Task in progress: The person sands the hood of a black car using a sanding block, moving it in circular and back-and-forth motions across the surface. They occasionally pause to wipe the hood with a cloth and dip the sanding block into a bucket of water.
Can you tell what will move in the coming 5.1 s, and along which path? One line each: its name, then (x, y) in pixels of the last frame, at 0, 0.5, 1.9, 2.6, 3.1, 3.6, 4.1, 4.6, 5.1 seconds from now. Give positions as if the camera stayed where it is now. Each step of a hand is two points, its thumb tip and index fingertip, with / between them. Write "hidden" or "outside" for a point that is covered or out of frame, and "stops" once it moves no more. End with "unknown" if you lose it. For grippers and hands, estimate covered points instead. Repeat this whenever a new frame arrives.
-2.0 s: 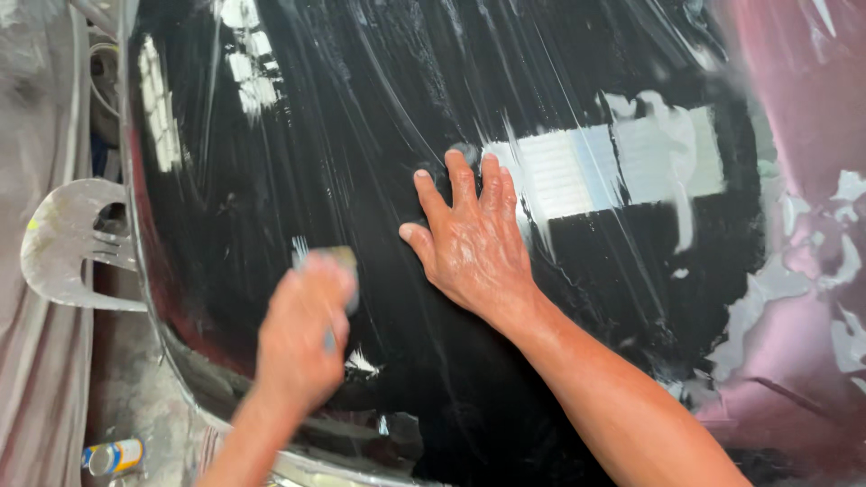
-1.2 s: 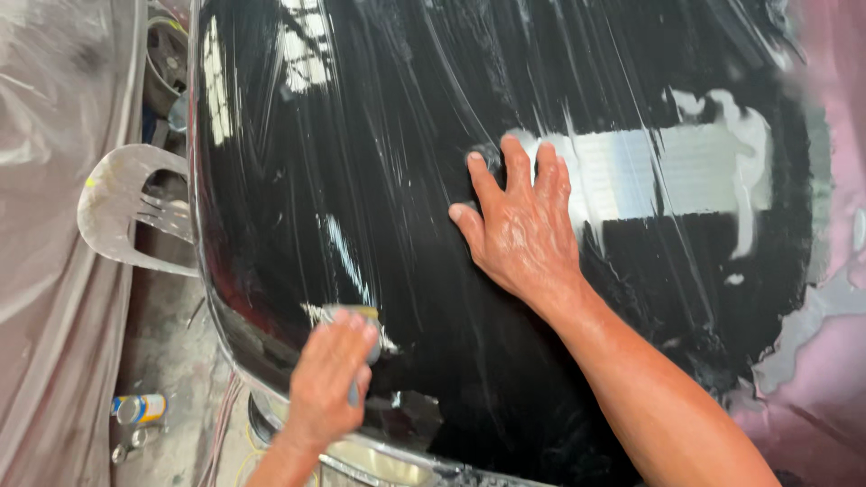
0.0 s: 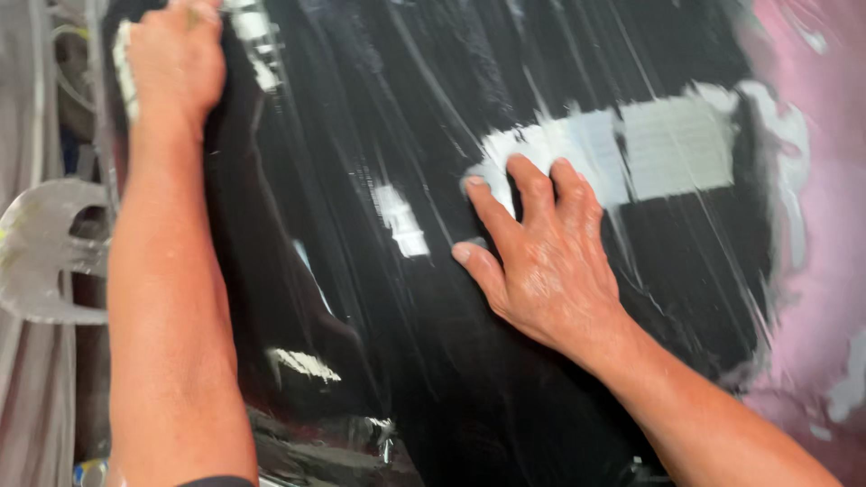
sanding block wrapped in gray sandpaper: (198, 11) (270, 399) (138, 112) (183, 275) (216, 397) (355, 371) (508, 342) (570, 428) (451, 55)
left hand: (210, 12)/(214, 10) (288, 420)/(280, 379) (140, 122)/(139, 99) (137, 45)/(138, 58) (234, 401)/(207, 365) (259, 140)/(241, 104) (561, 403)/(525, 329) (631, 474)/(588, 396) (492, 82)/(467, 20)
right hand: (463, 255)/(476, 189) (459, 243)/(467, 178) (475, 244)/(487, 185) (481, 253)/(491, 191) (476, 238)/(484, 181) (472, 239)/(482, 183) (789, 275)/(840, 209) (757, 285)/(811, 215) (775, 307)/(838, 225)

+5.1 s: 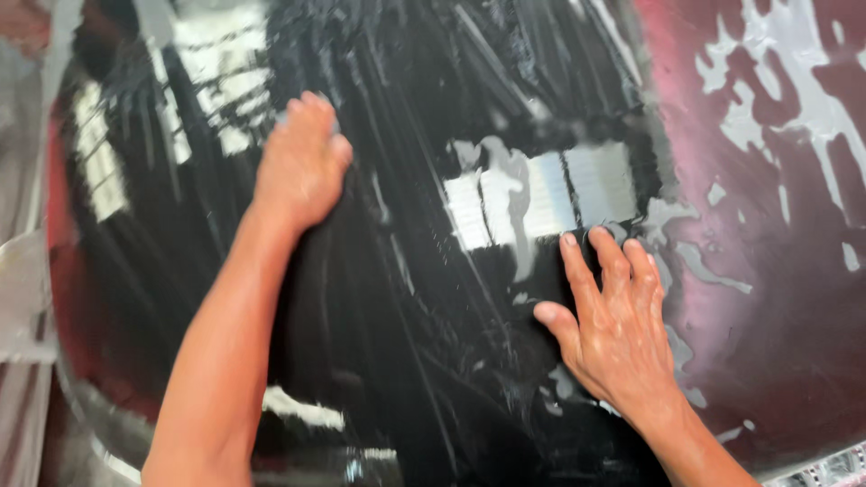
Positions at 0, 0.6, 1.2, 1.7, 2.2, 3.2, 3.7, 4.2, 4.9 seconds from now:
sanding block wrapped in gray sandpaper: (309, 127) (405, 408) (313, 67) (374, 172) (364, 66) (407, 82) (448, 103) (479, 180) hidden
left hand: (343, 145)/(322, 102) (418, 429)/(427, 379) (333, 60)/(327, 39) (371, 201)/(383, 174) (374, 77)/(378, 59) (405, 99)/(418, 86) (445, 126)/(459, 111) (483, 215)/(493, 180) (450, 19)/(446, 15)
right hand: (541, 308)/(569, 242) (529, 214)/(562, 152) (517, 214)/(546, 154) (507, 228)/(534, 162) (507, 231)/(534, 160) (502, 228)/(536, 160) (498, 234)/(532, 165) (560, 186)/(583, 128) (564, 194)/(587, 129)

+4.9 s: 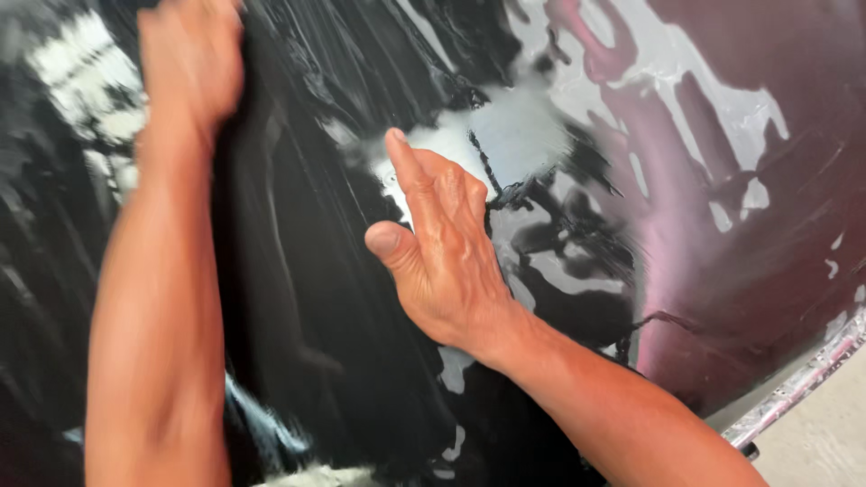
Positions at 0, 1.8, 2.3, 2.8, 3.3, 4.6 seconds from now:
sanding block wrapped in gray sandpaper: hidden hidden (276, 384) (53, 169) (43, 300) outside
left hand: (232, 12)/(231, 7) outside/(227, 11) (286, 425)/(283, 385) (72, 176)/(87, 158) (40, 319)/(57, 293) outside
right hand: (376, 240)/(396, 137) (379, 245)/(409, 150) (388, 224)/(400, 134) (389, 229)/(400, 139) (402, 225)/(413, 143) (424, 216)/(437, 135)

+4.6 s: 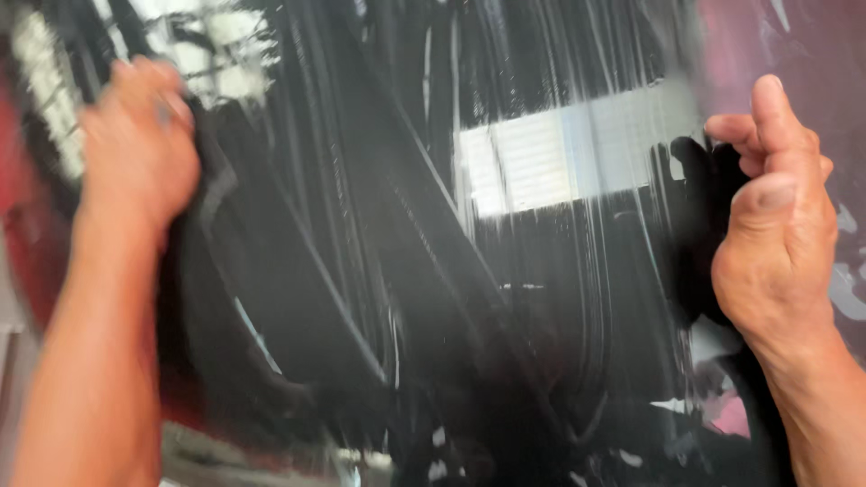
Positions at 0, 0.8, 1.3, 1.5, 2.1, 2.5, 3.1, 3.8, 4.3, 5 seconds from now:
sanding block wrapped in gray sandpaper: (149, 92) (146, 18) (259, 275) (193, 39) (432, 478) (727, 387) (668, 267) (698, 195) (636, 85) outside
left hand: (169, 102)/(170, 87) (169, 29)/(166, 29) (265, 301)/(272, 267) (206, 42)/(212, 30) outside/(472, 448) (730, 429)/(763, 378) (688, 286)/(715, 236) (711, 238)/(736, 179) (625, 114)/(653, 78) outside/(627, 464)
right hand: (759, 181)/(770, 96) (762, 172)/(777, 91) (730, 178)/(738, 77) (732, 183)/(741, 91) (743, 263)/(814, 193) (822, 315)/outside (806, 316)/outside (795, 314)/outside (796, 319)/outside (766, 436)/(838, 376)

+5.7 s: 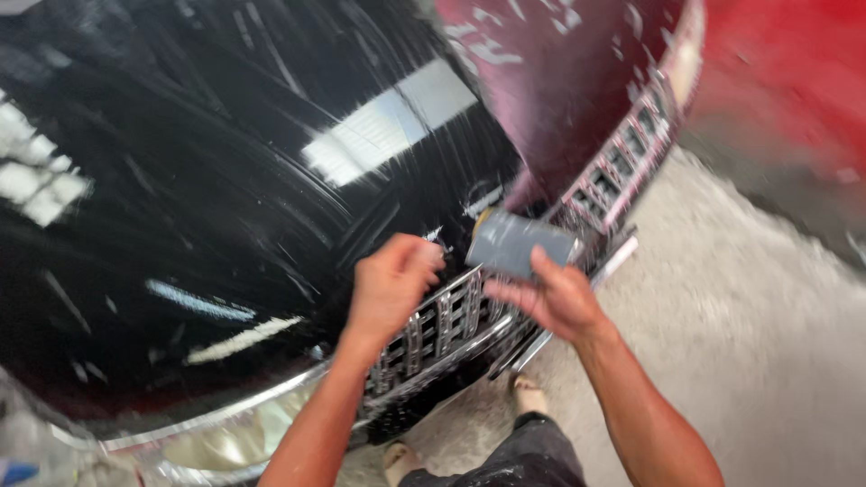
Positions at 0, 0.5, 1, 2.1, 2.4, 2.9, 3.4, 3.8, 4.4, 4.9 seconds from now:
sanding block wrapped in gray sandpaper: (521, 246) (331, 334) (453, 267) (485, 208) (464, 226) (440, 215) (454, 230) (505, 200) (464, 270) (435, 288)
left hand: (430, 248)/(433, 252) (329, 217)/(317, 178) (330, 219)/(314, 188) (336, 221)/(314, 182) (333, 221)/(312, 182) (332, 215)/(307, 174) (333, 214)/(305, 174) (335, 217)/(314, 188) (346, 218)/(328, 182) (346, 219)/(326, 186)
right hand: (539, 252)/(509, 241) (304, 364)/(349, 313) (421, 276)/(470, 254) (465, 231)/(501, 195) (441, 242)/(466, 207) (425, 236)/(446, 204) (424, 246)/(461, 213) (477, 211)/(513, 199) (444, 274)/(485, 253) (406, 295)/(454, 268)

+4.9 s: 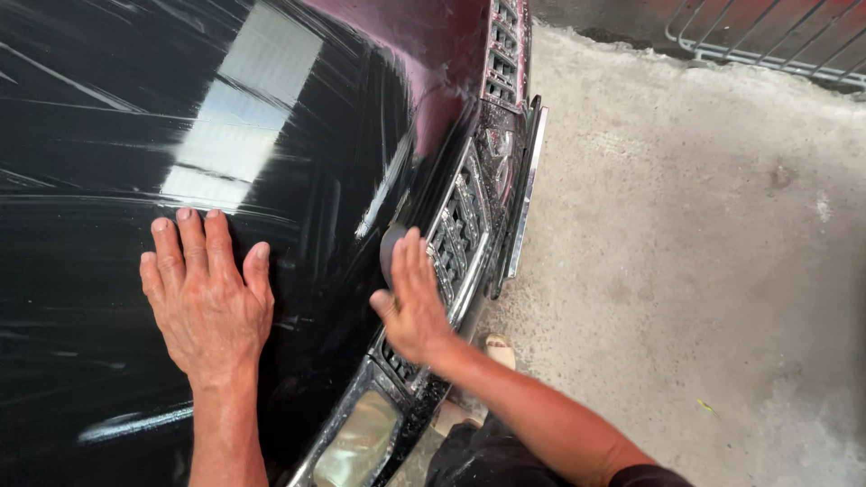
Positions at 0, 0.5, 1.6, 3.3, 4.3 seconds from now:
sanding block wrapped in gray sandpaper: (399, 258) (356, 344) (338, 338) (417, 117) (311, 184)
left hand: (262, 243)/(212, 219) (261, 239)/(210, 220) outside (4, 366)/outside outside
right hand: (375, 282)/(406, 228) (338, 373)/(360, 306) (341, 356)/(311, 311) (405, 137)/(420, 94) (324, 212)/(304, 158)

